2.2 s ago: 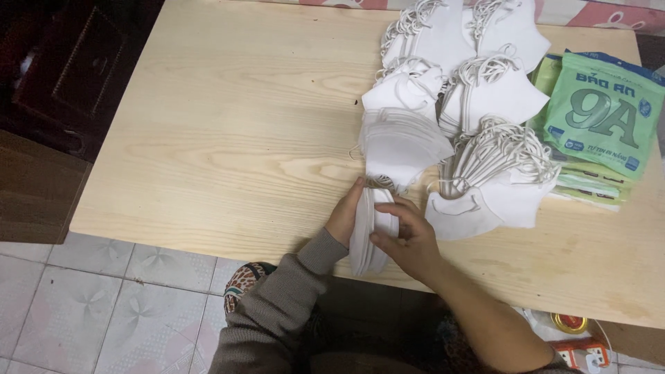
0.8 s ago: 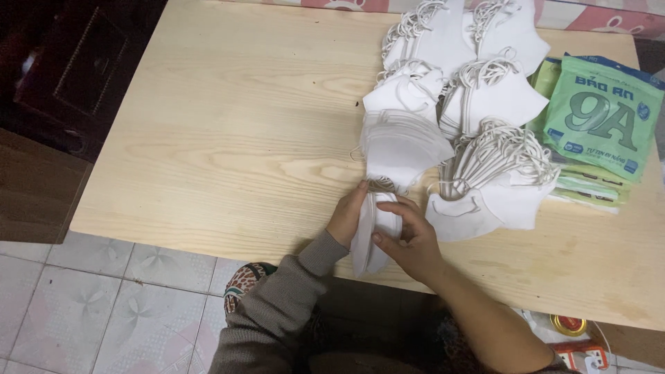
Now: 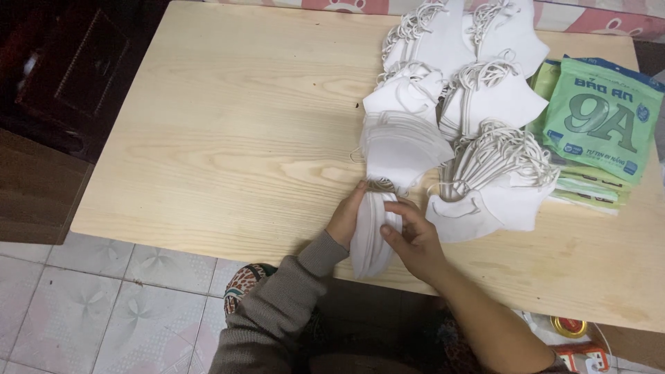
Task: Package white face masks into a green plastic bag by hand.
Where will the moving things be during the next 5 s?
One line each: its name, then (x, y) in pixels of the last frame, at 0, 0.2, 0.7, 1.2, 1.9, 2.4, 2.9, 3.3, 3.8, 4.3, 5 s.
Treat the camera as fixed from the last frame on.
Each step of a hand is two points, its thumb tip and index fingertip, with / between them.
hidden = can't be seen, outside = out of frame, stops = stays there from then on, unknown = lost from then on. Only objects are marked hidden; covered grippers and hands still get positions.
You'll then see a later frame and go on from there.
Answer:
stack of white face masks: (375, 230) (374, 229) (374, 229) (374, 229) (393, 200) (382, 198) (340, 169) (297, 146) (292, 142) (287, 143) (119, 177)
green 9A plastic bag: (602, 118) (602, 118) (602, 118) (602, 118) (602, 118) (602, 118) (602, 118) (602, 118) (605, 106) (618, 105) (307, 202)
left hand: (364, 177)/(381, 178) (365, 176)/(384, 177) (363, 174)/(382, 182) (362, 177)/(382, 186) (389, 224)/(395, 202) (373, 214)/(383, 190) (358, 190)/(360, 172) (315, 168)/(316, 168) (313, 165)/(313, 163) (307, 167)/(305, 160) (152, 176)/(153, 180)
right hand: (385, 227)/(386, 203) (393, 219)/(387, 196) (386, 227)/(387, 197) (385, 227)/(388, 195) (413, 209)/(429, 181) (402, 216)/(405, 188) (543, 192)/(543, 169) (610, 178)/(614, 152) (606, 159)/(612, 140) (577, 130)/(581, 126) (364, 215)/(358, 204)

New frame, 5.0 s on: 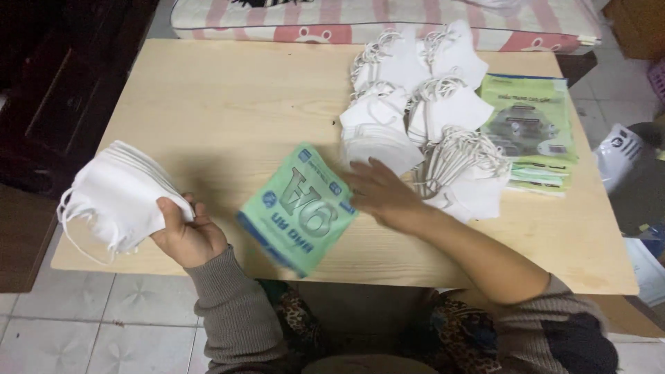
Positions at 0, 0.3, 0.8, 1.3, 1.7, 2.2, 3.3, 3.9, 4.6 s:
stack of white face masks: (123, 197) (209, 167) (381, 229) (398, 200) (386, 211) (361, 219) hidden hidden hidden
green 9A plastic bag: (299, 210) (305, 201) (305, 201) (306, 208) (291, 214) (294, 217) (336, 215) (371, 239) (235, 162)
left hand: (155, 194)/(153, 200) (231, 172)/(220, 171) (362, 253)/(344, 241) (299, 255)/(300, 221) (325, 230)/(320, 222) (328, 217)/(326, 209) (362, 242)/(369, 225) (341, 220)/(300, 197) (229, 193)/(224, 180)
right hand: (353, 215)/(346, 207) (350, 166)/(339, 148) (384, 232)/(378, 214) (408, 198)/(407, 180) (395, 209)/(395, 189) (366, 220)/(367, 201) (373, 224)/(373, 212) (380, 219)/(379, 211) (385, 200)/(383, 195)

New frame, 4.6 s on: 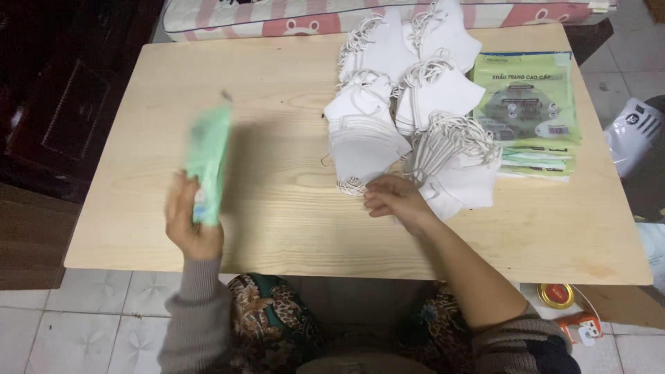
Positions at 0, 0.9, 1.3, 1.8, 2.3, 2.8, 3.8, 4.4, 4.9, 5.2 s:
stack of white face masks: hidden (356, 165) (356, 165) (354, 175) (327, 186) (297, 175) (340, 198) (312, 185) (295, 177) (331, 188)
left hand: (206, 191)/(198, 179) (326, 185)/(331, 173) (312, 177)/(320, 168) (323, 177)/(315, 158) (302, 173)/(307, 159) (279, 165)/(284, 158) (316, 175)/(320, 163) (285, 168)/(290, 160) (273, 165)/(276, 157) (304, 171)/(307, 162)
right hand: (367, 191)/(367, 186) (376, 162)/(381, 144) (382, 163)/(377, 152) (372, 161)/(368, 158) (372, 162)/(373, 147) (377, 156)/(378, 150) (352, 180)/(355, 180) (377, 164)/(377, 147) (365, 167)/(372, 157) (348, 181)/(354, 176)

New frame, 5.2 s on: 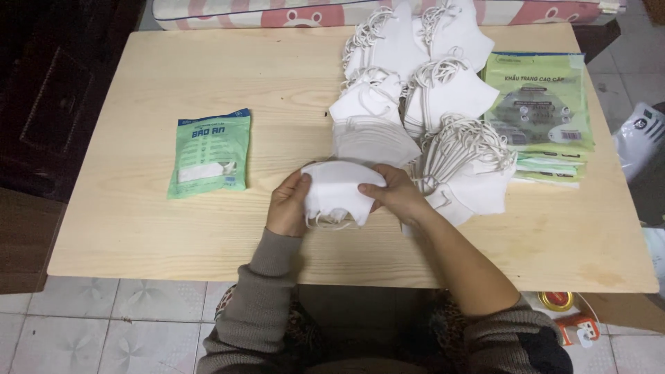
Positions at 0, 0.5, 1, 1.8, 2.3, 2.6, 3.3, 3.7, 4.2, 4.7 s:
stack of white face masks: (337, 192) (338, 197) (310, 184) (330, 192) (340, 196) (340, 198) (338, 200) (323, 195) (339, 199) (337, 201)
left hand: (309, 174)/(312, 165) (318, 177)/(320, 164) (284, 168)/(286, 156) (298, 172)/(299, 156) (314, 172)/(320, 160) (322, 179)/(323, 167) (318, 187)/(328, 176) (309, 188)/(315, 175) (307, 175)/(319, 179) (317, 181)/(322, 179)
right hand: (357, 186)/(362, 180) (345, 194)/(352, 189) (380, 166)/(385, 146) (367, 173)/(372, 165) (358, 180)/(362, 179) (357, 181)/(362, 180) (380, 165)/(385, 149) (379, 161)/(384, 156) (364, 177)/(367, 170) (378, 161)/(385, 144)

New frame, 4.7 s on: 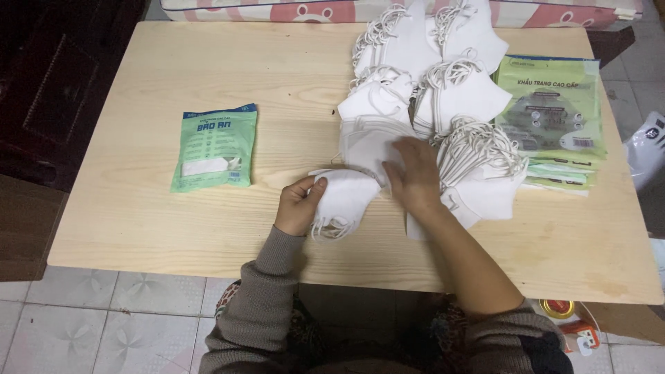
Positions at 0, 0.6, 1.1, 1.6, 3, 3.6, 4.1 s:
stack of white face masks: (343, 201) (335, 198) (329, 196) (326, 194) (342, 200) (345, 204) (349, 210)
left hand: (323, 179)/(329, 178) (315, 176)/(322, 175) (311, 174)/(317, 173) (309, 172)/(315, 172) (323, 177)/(331, 176) (323, 181)/(331, 178) (335, 186)/(342, 186)

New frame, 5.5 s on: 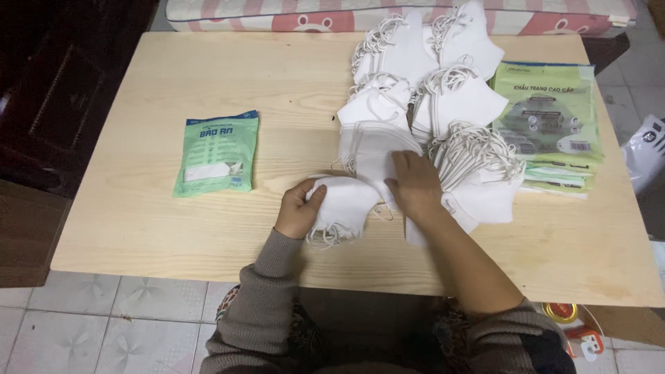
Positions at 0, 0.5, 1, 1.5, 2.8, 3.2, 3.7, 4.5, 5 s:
stack of white face masks: (341, 207) (346, 211) (351, 211) (353, 215) (354, 216) (357, 217) (355, 214) (353, 208) (350, 208)
left hand: (323, 184)/(328, 180) (325, 193)/(336, 187) (333, 186)/(336, 179) (335, 188)/(339, 186) (340, 191)/(343, 191) (343, 193)/(346, 192) (341, 190)/(343, 188) (330, 177)/(342, 176) (332, 182)/(336, 169)
right hand: (391, 180)/(395, 154) (409, 150)/(415, 143) (368, 195)/(370, 187) (387, 178)/(391, 156) (368, 189)/(369, 185) (395, 166)/(401, 145) (410, 144)/(414, 143) (377, 181)/(372, 180) (375, 173)/(377, 162)

